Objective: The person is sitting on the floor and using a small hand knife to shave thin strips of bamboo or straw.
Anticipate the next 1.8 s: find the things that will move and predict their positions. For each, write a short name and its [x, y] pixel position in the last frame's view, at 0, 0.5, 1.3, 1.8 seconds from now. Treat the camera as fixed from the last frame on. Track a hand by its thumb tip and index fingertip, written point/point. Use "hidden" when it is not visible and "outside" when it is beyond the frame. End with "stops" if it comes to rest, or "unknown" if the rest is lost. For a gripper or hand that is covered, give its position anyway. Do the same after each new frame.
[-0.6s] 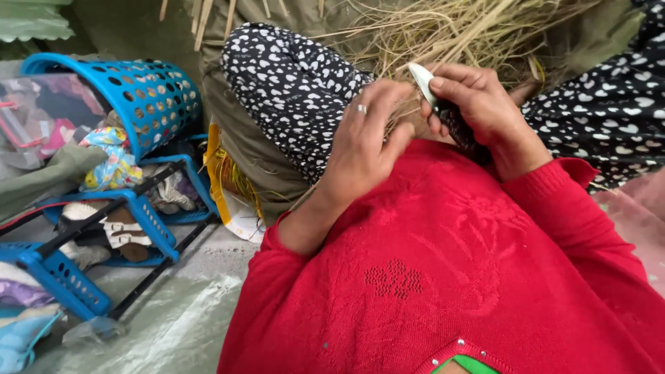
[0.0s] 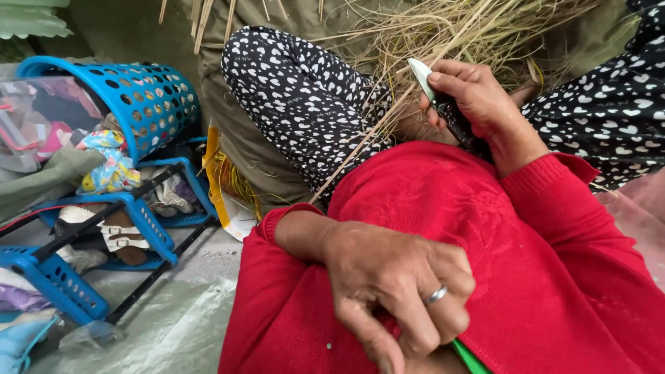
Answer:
long thin bamboo strip: [410, 89] [391, 108] [422, 80] [419, 82]
left hand: [403, 372]/[388, 340] [407, 308]/[384, 277] [411, 92]/[420, 85] [388, 128]/[393, 126]
right hand: [431, 80]/[419, 78] [429, 78]/[420, 84] [432, 83]/[412, 65] [435, 81]/[424, 80]

